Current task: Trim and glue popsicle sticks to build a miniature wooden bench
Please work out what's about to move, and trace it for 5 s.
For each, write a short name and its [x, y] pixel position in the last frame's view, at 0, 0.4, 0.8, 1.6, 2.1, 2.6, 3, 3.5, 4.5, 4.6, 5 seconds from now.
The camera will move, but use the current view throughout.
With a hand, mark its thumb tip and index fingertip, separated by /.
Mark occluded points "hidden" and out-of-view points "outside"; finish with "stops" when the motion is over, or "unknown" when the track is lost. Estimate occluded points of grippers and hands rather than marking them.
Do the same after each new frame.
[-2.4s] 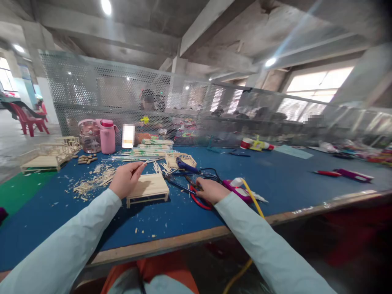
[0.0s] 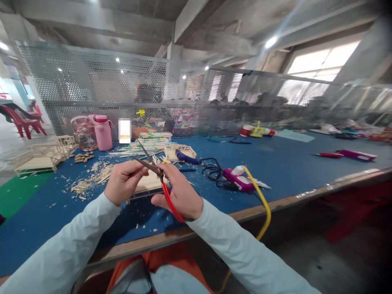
red-handled scissors: [160, 175] [161, 178] [160, 174] [162, 175] [163, 174] [166, 178] [202, 177] hidden hidden hidden hidden
thin wooden stick: [147, 167] [149, 167] [146, 164] [146, 171] [145, 171] [151, 173] [138, 156] [146, 170] stops
left hand: [148, 168]/[152, 172] [146, 168]/[151, 169] [146, 165]/[148, 174] [147, 170]/[145, 181] [146, 169]/[146, 179] [150, 173]/[150, 183] [137, 160]/[144, 153] [145, 173]/[151, 164] [126, 163]/[131, 172] [127, 164]/[131, 172] [133, 168]/[133, 173]
right hand: [149, 203]/[152, 168] [148, 188]/[153, 178] [149, 195]/[150, 170] [151, 212]/[156, 172] [152, 212]/[156, 169] [152, 195]/[158, 178] [202, 182]/[199, 175] unknown

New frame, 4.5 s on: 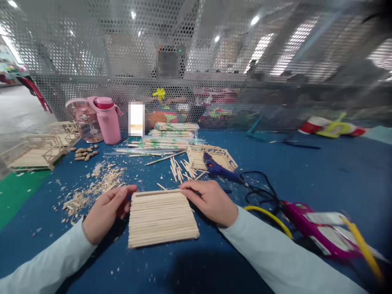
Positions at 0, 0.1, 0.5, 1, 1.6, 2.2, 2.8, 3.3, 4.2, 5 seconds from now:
left hand: [129, 186]/[138, 190] [131, 188]/[138, 191] [139, 193]/[140, 195] [138, 197]/[141, 195] [139, 202]/[139, 198] [138, 202]/[137, 201] [138, 201]/[137, 201] [140, 204]/[138, 202] [137, 202]/[134, 197] [137, 204]/[133, 199]
right hand: [183, 190]/[179, 193] [183, 190]/[178, 194] [184, 190]/[178, 194] [181, 195]/[179, 196] [180, 199]/[179, 199] stops

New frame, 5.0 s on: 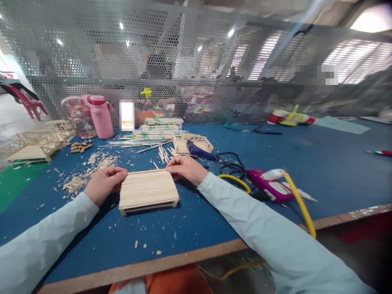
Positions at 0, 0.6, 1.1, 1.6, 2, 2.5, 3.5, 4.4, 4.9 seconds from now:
thin wooden stick: [147, 171] [147, 172] [153, 171] [150, 165] [104, 156] [105, 156] [110, 157] stops
blue hot glue gun: [198, 151] [198, 151] [197, 149] [195, 150] [200, 140] [152, 152] [148, 154] [150, 155] [156, 144]
left hand: [131, 174]/[128, 174] [128, 173]/[129, 171] [141, 170]/[139, 167] [140, 165]/[140, 170] [112, 160]/[111, 167] [113, 161]/[114, 166] [117, 163]/[118, 168] stops
right hand: [166, 170]/[168, 169] [166, 170]/[167, 169] [206, 146]/[202, 135] [201, 156]/[196, 150] [195, 144]/[198, 142] [152, 158]/[151, 159] [146, 160]/[146, 162] [149, 161]/[150, 161] [181, 158]/[160, 145]

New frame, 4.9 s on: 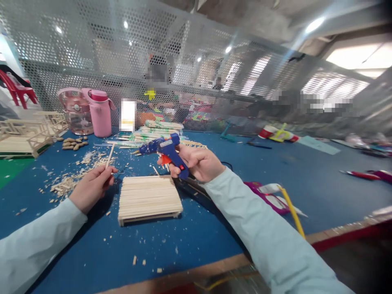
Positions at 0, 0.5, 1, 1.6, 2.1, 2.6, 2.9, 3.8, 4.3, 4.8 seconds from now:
thin wooden stick: [109, 160] [109, 159] [109, 158] [109, 160] [101, 156] [103, 157] [104, 161] [207, 229] [264, 205] [273, 212]
blue hot glue gun: [164, 149] [169, 146] [161, 161] [161, 156] [163, 147] [163, 149] [164, 149] [185, 157] [196, 161] [196, 161]
left hand: [118, 166]/[117, 172] [119, 165]/[117, 172] [119, 167]/[118, 172] [119, 167]/[117, 172] [111, 167]/[107, 168] [115, 168]/[109, 176] [121, 172]/[113, 182] [221, 236]/[222, 264] [263, 215]/[250, 209] [264, 214]/[251, 213]
right hand: [190, 167]/[168, 150] [187, 172]/[172, 148] [166, 161]/[163, 164] [179, 174]/[164, 155] [173, 172]/[172, 149] [172, 178]/[170, 151] [176, 174]/[170, 150] unknown

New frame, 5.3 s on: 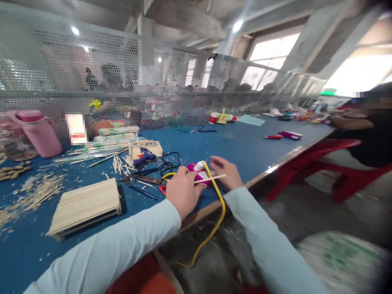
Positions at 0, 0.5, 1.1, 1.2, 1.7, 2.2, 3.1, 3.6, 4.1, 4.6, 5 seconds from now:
thin wooden stick: [208, 179] [41, 156] [52, 188] [45, 189] [18, 192] [21, 193] [13, 193] [7, 191] [4, 190] [4, 190] outside
miniature slatted wooden bench: [87, 207] [87, 207] [89, 198] [87, 196] [78, 183] [78, 183] [74, 183] [72, 182] [71, 180] stops
blue hot glue gun: [145, 158] [143, 158] [134, 131] [129, 142] [119, 166] [108, 178] [113, 174] [114, 171] [119, 165] [113, 171] [114, 175]
left hand: [203, 184]/[198, 179] [63, 159]/[71, 165] [77, 193]/[80, 186] [74, 192]/[75, 182] [66, 188]/[63, 189] [67, 190]/[65, 191] [64, 189]/[59, 192] [63, 188]/[53, 192] [57, 186]/[51, 189] [57, 185]/[55, 188] [58, 186]/[51, 188]
right hand: [211, 161]/[209, 159] [141, 150]/[142, 161] [132, 143]/[132, 141] [126, 150]/[128, 147] [120, 173]/[114, 159] [107, 181]/[102, 171] [113, 179]/[107, 168] [115, 175]/[108, 167] [120, 170]/[116, 160] [124, 173]/[110, 164] [127, 175]/[108, 166]

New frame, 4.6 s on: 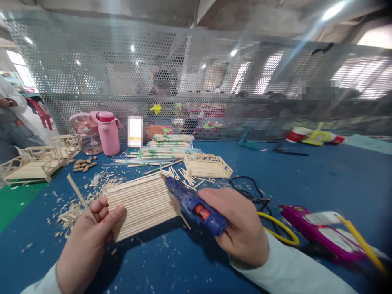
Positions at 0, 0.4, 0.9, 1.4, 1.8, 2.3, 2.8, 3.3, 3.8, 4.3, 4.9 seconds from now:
thin wooden stick: [81, 198] [78, 200] [79, 203] [77, 205] [80, 208] [80, 208] [83, 208] [86, 210] [83, 208] [85, 208] [80, 206]
miniature slatted wooden bench: [143, 204] [142, 204] [143, 205] [146, 205] [147, 206] [147, 208] [150, 210] [153, 212] [151, 212] [151, 213] [148, 209]
blue hot glue gun: [193, 204] [196, 212] [189, 216] [190, 220] [190, 222] [195, 222] [188, 228] [177, 239] [189, 231] [185, 228] [192, 220]
left hand: [126, 205]/[119, 203] [127, 207]/[117, 203] [128, 207]/[114, 204] [130, 212]/[120, 208] [130, 213]/[121, 210] [130, 213]/[121, 208] [132, 215]/[120, 211] [133, 218]/[123, 212] [132, 218]/[121, 212] [134, 218]/[122, 213] [129, 213]/[121, 208]
right hand: [210, 213]/[196, 197] [215, 217]/[198, 201] [210, 223]/[194, 206] [199, 229]/[191, 207] [197, 229]/[190, 207] [201, 230]/[194, 208] [197, 235]/[187, 213] [194, 246]/[178, 221] [199, 238]/[188, 216] [200, 238]/[188, 215] [201, 229]/[196, 208]

